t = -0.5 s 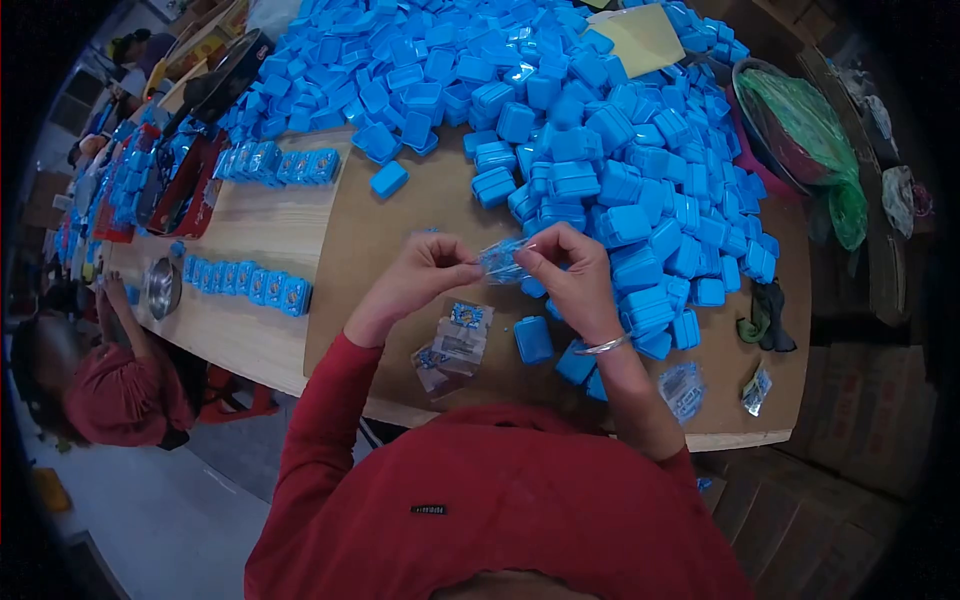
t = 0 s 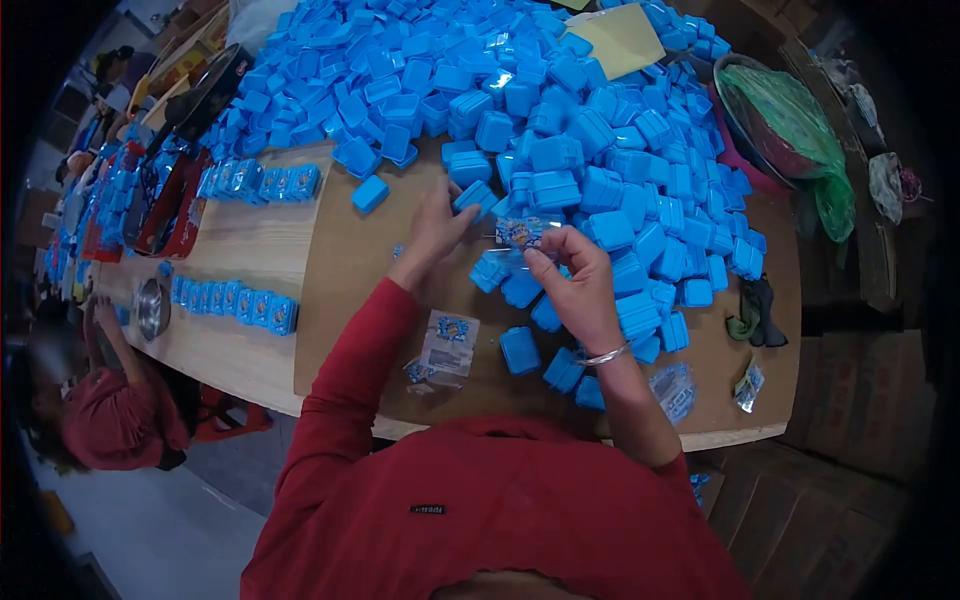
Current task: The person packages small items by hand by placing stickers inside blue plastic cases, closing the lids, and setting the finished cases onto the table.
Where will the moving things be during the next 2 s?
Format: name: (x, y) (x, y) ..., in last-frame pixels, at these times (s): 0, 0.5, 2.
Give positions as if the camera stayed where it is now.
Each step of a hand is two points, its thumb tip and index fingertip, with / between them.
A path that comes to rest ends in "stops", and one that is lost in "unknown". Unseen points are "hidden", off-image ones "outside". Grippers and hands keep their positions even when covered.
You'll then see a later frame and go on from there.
clear printed plastic sticker sleeve: (526, 232) (511, 258) (525, 318)
blue plastic case: (475, 199) (452, 264) (454, 344)
left hand: (474, 211)/(454, 196) (469, 290)/(440, 240) (467, 364)/(444, 314)
right hand: (527, 254)/(534, 251) (505, 279)/(505, 265) (530, 344)/(522, 324)

